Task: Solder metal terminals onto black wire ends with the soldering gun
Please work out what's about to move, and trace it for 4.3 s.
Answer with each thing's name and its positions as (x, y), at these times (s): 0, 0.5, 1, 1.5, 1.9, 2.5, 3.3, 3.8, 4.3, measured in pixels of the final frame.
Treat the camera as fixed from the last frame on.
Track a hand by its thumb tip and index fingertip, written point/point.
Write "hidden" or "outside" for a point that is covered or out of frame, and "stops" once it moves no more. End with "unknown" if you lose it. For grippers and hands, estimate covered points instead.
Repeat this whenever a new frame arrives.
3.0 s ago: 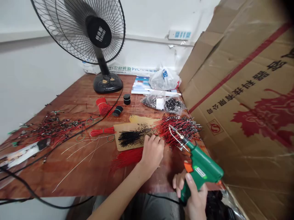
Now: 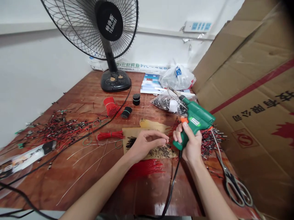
green soldering gun: (194, 116) (180, 118) (178, 119) (207, 118) (202, 119) (198, 119) (195, 121) (201, 127) hidden
left hand: (166, 142)/(169, 140) (158, 134)/(160, 130) (162, 137)/(163, 134) (164, 155)/(163, 155) (164, 154)/(164, 151) (146, 141)/(148, 139) (140, 150)/(139, 150) (140, 145)/(138, 147) (151, 152)/(151, 151)
right hand: (184, 123)/(183, 126) (166, 133)/(166, 130) (165, 133)/(166, 132) (187, 125)/(185, 129) (184, 125)/(182, 127) (182, 126)/(180, 129) (179, 128)/(177, 131) (191, 137)/(188, 142) unknown

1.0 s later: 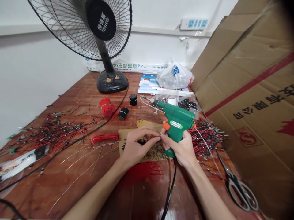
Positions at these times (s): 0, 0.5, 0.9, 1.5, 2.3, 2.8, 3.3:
green soldering gun: (175, 119) (205, 118) (200, 118) (196, 119) (193, 121) (199, 127) hidden
left hand: (158, 139)/(159, 135) (162, 157)/(160, 157) (162, 156)/(161, 153) (143, 143)/(145, 141) (136, 153)/(135, 153) (136, 147)/(134, 150) (147, 155)/(149, 154)
right hand: (161, 135)/(162, 133) (185, 125)/(183, 130) (181, 125)/(179, 127) (179, 127)/(177, 129) (175, 129)/(174, 132) (188, 138)/(185, 143) unknown

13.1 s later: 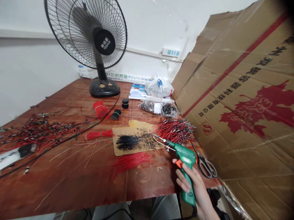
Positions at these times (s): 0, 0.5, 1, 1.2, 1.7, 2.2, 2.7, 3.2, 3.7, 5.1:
green soldering gun: (185, 157) (186, 158) (186, 155) (187, 155) (186, 153) (186, 154) (189, 158) (192, 163) (190, 164) hidden
right hand: (182, 165)/(177, 160) (182, 165)/(177, 160) (183, 164)/(179, 159) (184, 163)/(177, 158) (184, 161)/(177, 158) (184, 160)/(178, 157) (186, 164)/(183, 162) (186, 171)/(183, 169) (182, 171)/(180, 172) unknown

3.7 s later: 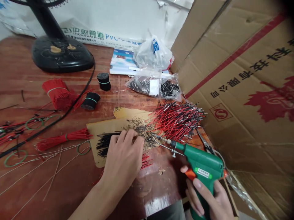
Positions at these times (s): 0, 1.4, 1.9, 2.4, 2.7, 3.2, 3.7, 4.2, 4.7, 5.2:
green soldering gun: (202, 166) hidden hidden hidden (199, 172) (198, 172) stops
left hand: (139, 144)/(141, 145) (140, 145)/(144, 146) (142, 144)/(144, 146) (144, 142)/(144, 146) stops

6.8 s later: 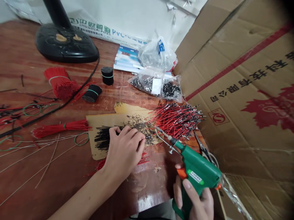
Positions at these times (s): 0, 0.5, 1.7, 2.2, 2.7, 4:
green soldering gun: (198, 170) (197, 168) (199, 170) hidden hidden (206, 181)
black wire with metal terminal: (146, 137) (146, 138) (146, 138) (147, 139) (153, 143) (149, 142)
left hand: (142, 138)/(142, 143) (142, 138)/(142, 142) (142, 137)/(143, 142) (145, 139)/(145, 142) (149, 143)/(150, 146) (148, 142)/(145, 144)
right hand: (185, 181)/(184, 181) (185, 179)/(181, 174) (185, 178)/(183, 189) unknown

